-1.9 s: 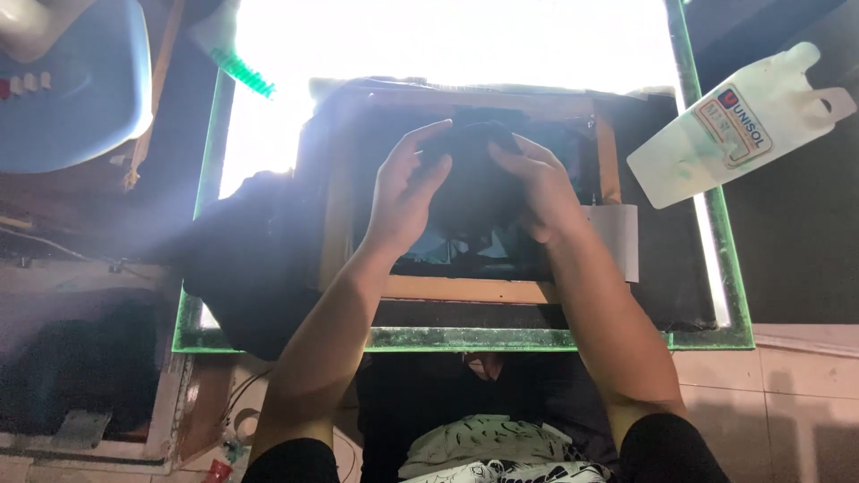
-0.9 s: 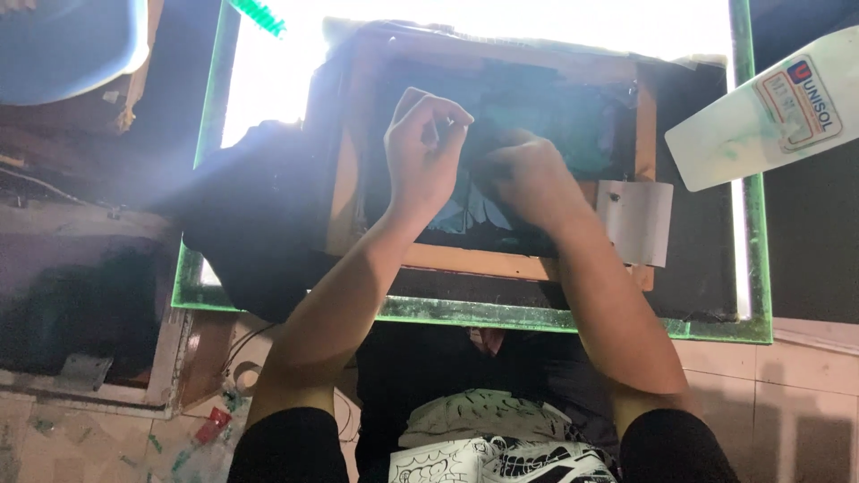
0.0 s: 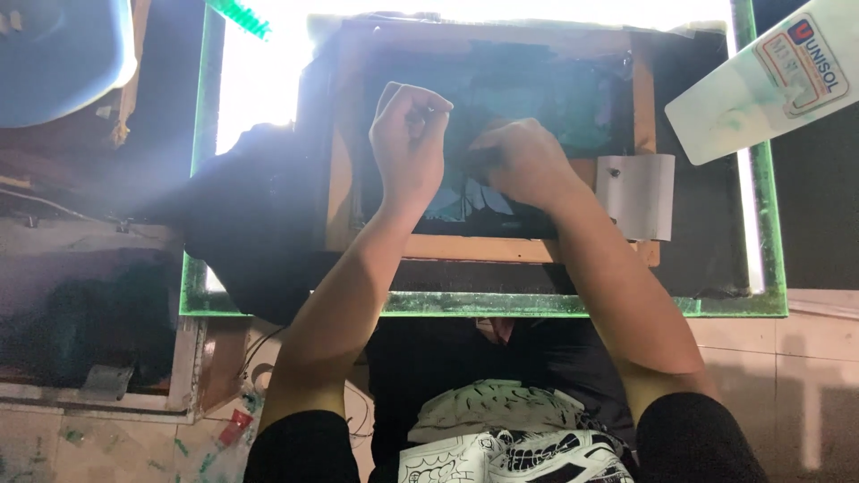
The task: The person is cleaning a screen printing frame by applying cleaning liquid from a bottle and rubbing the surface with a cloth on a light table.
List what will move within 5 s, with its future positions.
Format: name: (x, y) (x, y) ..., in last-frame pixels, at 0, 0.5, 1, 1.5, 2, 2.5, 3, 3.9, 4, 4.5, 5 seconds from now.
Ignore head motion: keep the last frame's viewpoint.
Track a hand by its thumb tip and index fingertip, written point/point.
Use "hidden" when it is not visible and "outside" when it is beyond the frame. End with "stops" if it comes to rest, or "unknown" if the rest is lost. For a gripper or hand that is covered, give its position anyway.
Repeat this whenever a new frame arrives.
dark cleaning cloth: (481, 148) (476, 147) (479, 145) (486, 146) (487, 154) (487, 156) (484, 159) (462, 181) (459, 168) (453, 166) (442, 161)
left hand: (439, 109)/(449, 115) (436, 111)/(448, 113) (433, 117)/(454, 111) (460, 212)/(453, 135) (458, 210)/(454, 123) (458, 210)/(455, 124) (458, 208)/(455, 124) (458, 217)/(451, 140) (461, 218)/(450, 141) (459, 217)/(439, 135) (456, 216)/(432, 107)
right hand: (493, 169)/(480, 174) (485, 165)/(471, 169) (493, 162)/(473, 159) (505, 170)/(488, 157) (515, 169)/(490, 167) (504, 173)/(484, 173) (513, 174)/(498, 172) (488, 195)/(471, 164) (483, 180)/(475, 151) (476, 164)/(472, 144) (461, 161)/(458, 145)

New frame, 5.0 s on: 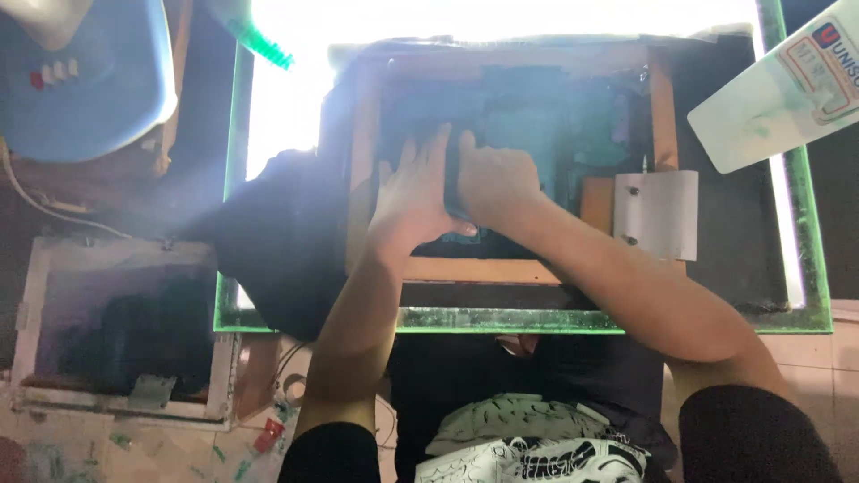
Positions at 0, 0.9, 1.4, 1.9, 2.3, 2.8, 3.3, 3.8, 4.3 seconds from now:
dark cleaning cloth: (456, 177) (458, 170) (459, 170) (467, 164) (467, 154) (473, 148) (464, 157) (454, 163) (452, 166)
left hand: (470, 232)/(444, 126) (469, 230)/(449, 123) (473, 233)/(450, 128) (473, 229)/(451, 130) (450, 174)/(437, 135) (463, 172)/(446, 124) (460, 174)/(444, 124) (469, 191)/(443, 126) (478, 204)/(450, 118)
right hand: (475, 177)/(471, 161) (483, 160)/(477, 131) (478, 162)/(476, 147) (492, 156)/(486, 146) (465, 129)/(494, 123) (501, 141)/(488, 113) (495, 149)/(478, 137) (489, 171)/(462, 139) (487, 171)/(472, 158)

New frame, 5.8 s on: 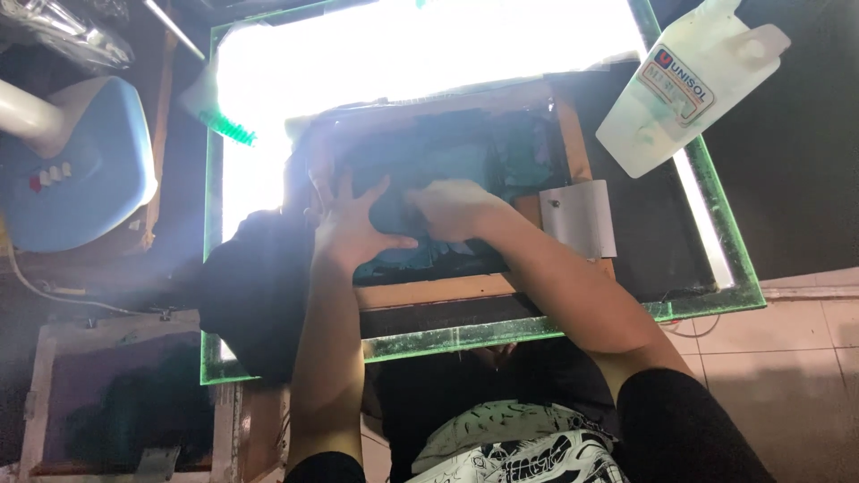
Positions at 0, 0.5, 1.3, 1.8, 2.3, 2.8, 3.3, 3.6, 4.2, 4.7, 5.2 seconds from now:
dark cleaning cloth: (404, 211) (419, 204) (420, 202) (414, 204) (419, 201) (424, 200) (408, 208) (405, 206) (424, 190) (404, 199) (397, 204)
left hand: (421, 245)/(387, 172) (423, 246)/(389, 170) (425, 260)/(389, 173) (424, 259)/(389, 168) (424, 261)/(390, 173) (422, 260)/(389, 171) (426, 260)/(388, 172) (422, 257)/(386, 175) (402, 228)/(376, 179) stops
right hand: (440, 227)/(426, 223) (447, 211)/(441, 209) (443, 215)/(449, 210) (444, 207)/(427, 191) (448, 209)/(432, 193) (442, 208)/(449, 218) (437, 205)/(415, 186) (434, 202)/(412, 185) (444, 190)/(432, 185) (425, 201)/(411, 191) (416, 207)/(418, 210)

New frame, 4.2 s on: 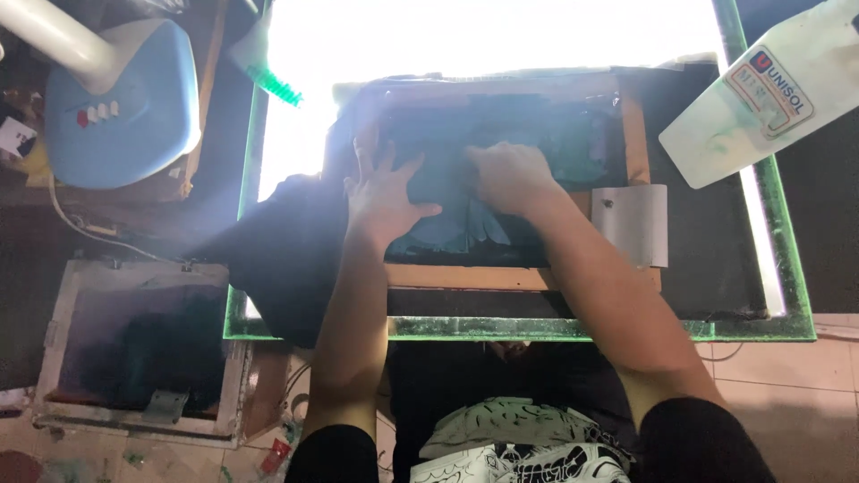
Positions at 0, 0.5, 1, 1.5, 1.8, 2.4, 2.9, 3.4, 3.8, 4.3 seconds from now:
dark cleaning cloth: (466, 173) (445, 181) (436, 185) (434, 191) (432, 189) (433, 190) (432, 186) (430, 191) (433, 195) (468, 171)
left hand: (442, 209)/(421, 155) (443, 210)/(421, 154) (443, 211)/(421, 157) (449, 229)/(423, 156) stops
right hand: (488, 176)/(475, 169) (466, 185)/(452, 173) (455, 190)/(457, 193) (452, 194)/(451, 194) (451, 199)/(453, 197) (458, 188)/(457, 191) (455, 191)/(450, 187) (446, 191)/(445, 195) (453, 201)/(442, 206) (482, 185)/(480, 180)

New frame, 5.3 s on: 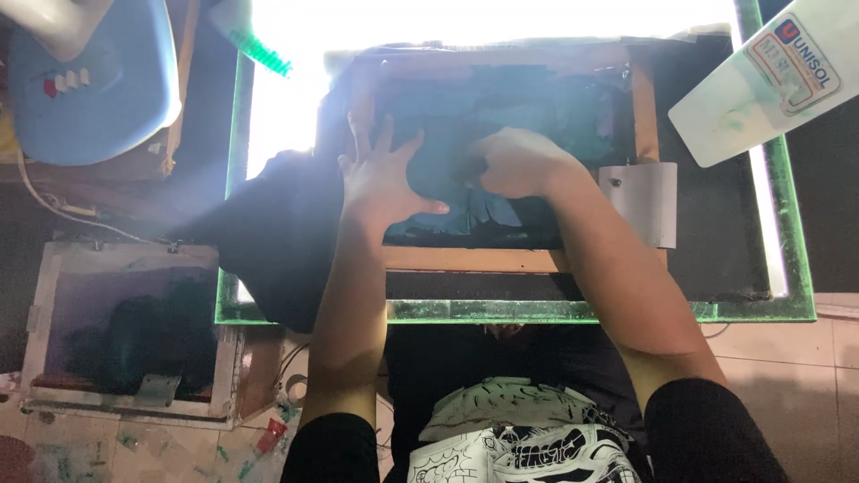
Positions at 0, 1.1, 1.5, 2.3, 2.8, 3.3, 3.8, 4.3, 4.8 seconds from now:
dark cleaning cloth: (470, 161) (483, 144) (477, 171) (472, 188) (484, 181) (486, 186) (483, 173) (479, 165) (477, 154)
right hand: (485, 187)/(481, 181) (492, 178)/(505, 176) (485, 200)/(489, 195) (477, 212)/(480, 202) (491, 209)/(490, 208) (491, 223)/(507, 213) (506, 191)/(508, 201) (486, 185)/(485, 189) (488, 169)/(480, 166)

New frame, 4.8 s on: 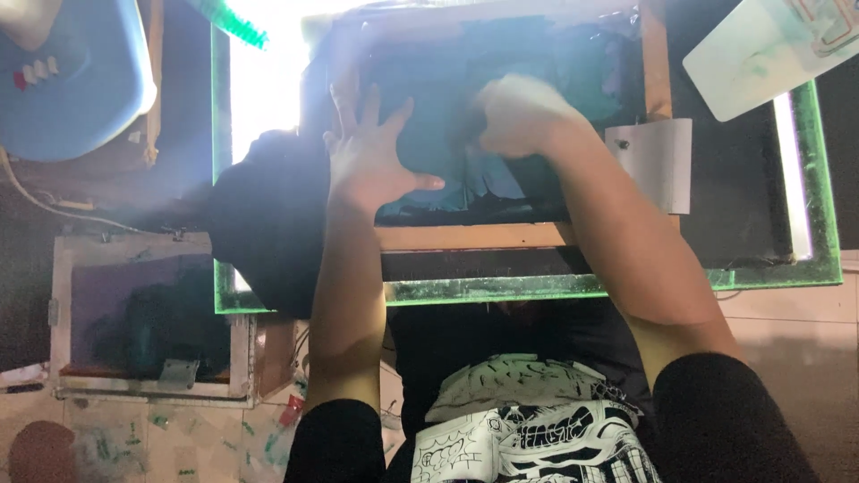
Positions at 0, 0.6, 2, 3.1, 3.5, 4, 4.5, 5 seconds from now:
dark cleaning cloth: (471, 123) (460, 137) (426, 149) (418, 151) (426, 128) (416, 142) (480, 84) (471, 85)
right hand: (483, 140)/(475, 136) (458, 164)/(455, 142) (456, 158)/(441, 154) (431, 147)/(433, 154) (451, 119)/(443, 123) (438, 134)/(440, 143) (501, 77)/(496, 73) (497, 81)/(489, 78)

